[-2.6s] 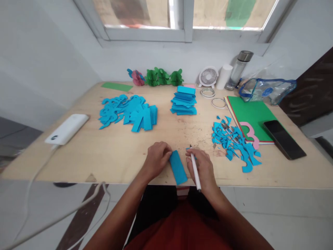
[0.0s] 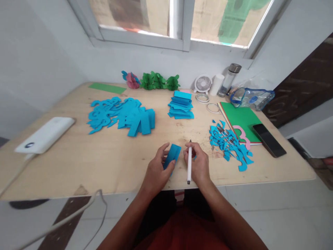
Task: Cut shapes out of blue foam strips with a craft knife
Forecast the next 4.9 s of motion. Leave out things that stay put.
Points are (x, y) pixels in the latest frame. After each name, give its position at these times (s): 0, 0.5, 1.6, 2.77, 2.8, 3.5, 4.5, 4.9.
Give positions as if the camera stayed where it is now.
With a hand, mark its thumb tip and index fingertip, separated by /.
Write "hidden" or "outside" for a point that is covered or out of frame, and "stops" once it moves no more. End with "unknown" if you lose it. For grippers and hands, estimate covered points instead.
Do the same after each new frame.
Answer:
white pen-shaped craft tool: (189, 163) (187, 164) (190, 164) (222, 168) (222, 168) (192, 168) (198, 180) (198, 183)
blue rectangular strip: (172, 158) (172, 160) (167, 158) (155, 133) stops
blue rectangular strip: hidden (177, 157) (178, 159) (202, 164) (202, 164) (187, 169) stops
wavy blue cutout template: hidden hidden hidden (193, 155) (193, 155) (171, 149) (186, 168) (185, 168)
left hand: (174, 160)/(170, 145) (174, 161)/(169, 146) (170, 160)/(164, 145) (186, 154)/(189, 154) (186, 154)/(188, 154) (160, 145)/(162, 147) (179, 160)/(182, 158) (186, 188)/(189, 172)
right hand: (186, 153)/(184, 148) (182, 153)/(183, 148) (185, 153)/(185, 148) (207, 157)/(211, 152) (206, 157)/(210, 152) (191, 158)/(189, 153) (193, 170)/(189, 164) (194, 171)/(190, 165)

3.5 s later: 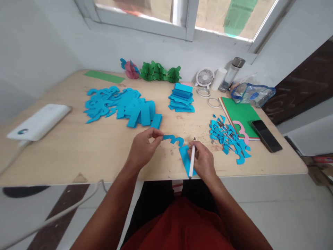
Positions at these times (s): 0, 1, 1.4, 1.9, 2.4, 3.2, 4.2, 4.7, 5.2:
white pen-shaped craft tool: (192, 160) (197, 172) (198, 174) (196, 175) (194, 175) (196, 175) (191, 180) (190, 179) (187, 176)
blue rectangular strip: (156, 122) (156, 122) (156, 122) (156, 122) (160, 119) (143, 108) stops
blue rectangular strip: (187, 160) (187, 162) (186, 160) (185, 159) (185, 160) (184, 159) (179, 157) stops
wavy blue cutout template: (173, 140) (186, 160) (186, 160) (185, 158) (184, 160) (184, 160) (179, 158) stops
left hand: (161, 136)/(162, 138) (179, 151)/(182, 150) (186, 179)/(188, 164) (183, 173)/(188, 163) (156, 134)/(161, 131) (168, 147)/(171, 140) (176, 171)/(179, 166) (177, 171)/(180, 169) (171, 161)/(177, 157)
right hand: (191, 150)/(189, 145) (193, 162)/(189, 156) (194, 163)/(190, 157) (194, 163)/(189, 157) (192, 163)/(188, 158) (193, 163)/(188, 158) (187, 168)/(183, 162) (186, 167)/(182, 161) (184, 166)/(180, 159)

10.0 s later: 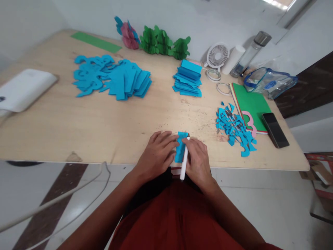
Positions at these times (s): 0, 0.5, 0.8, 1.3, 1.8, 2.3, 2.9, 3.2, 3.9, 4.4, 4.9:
left hand: (173, 152)/(181, 144) (173, 152)/(182, 144) (172, 151)/(180, 145) (171, 153)/(178, 149) (171, 153)/(178, 150) (177, 160)/(178, 149) (173, 159)/(178, 151) stops

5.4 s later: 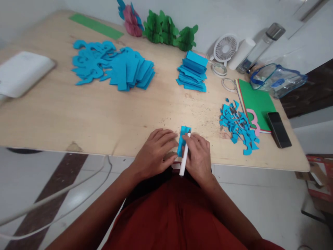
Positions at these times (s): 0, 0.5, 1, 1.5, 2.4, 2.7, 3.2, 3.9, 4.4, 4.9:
left hand: (175, 153)/(180, 146) (173, 146)/(179, 140) (176, 146)/(185, 138) (176, 147)/(184, 139) (176, 147)/(184, 138) (176, 147)/(184, 138) (176, 147)/(184, 138) (174, 144)/(183, 136) (174, 145)/(181, 139) (177, 149)/(182, 138)

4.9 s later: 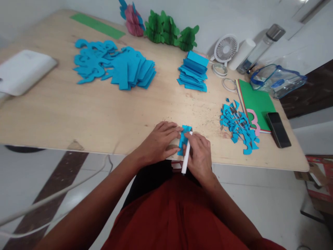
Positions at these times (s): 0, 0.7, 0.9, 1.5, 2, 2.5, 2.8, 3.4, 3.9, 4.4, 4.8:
white pen-shaped craft tool: (187, 152) (209, 162) (204, 164) (201, 165) (202, 166) (206, 165) (208, 164) (211, 162) (213, 162) (203, 169) (203, 169)
right hand: (187, 146)/(183, 134) (191, 156)/(189, 154) (187, 158)/(185, 158) (186, 159)/(183, 160) (187, 158)/(184, 160) (190, 158)/(187, 160) (192, 156)/(190, 159) (196, 155)/(194, 156) (198, 153)/(195, 154) (192, 156)/(187, 150) (193, 156)/(187, 150)

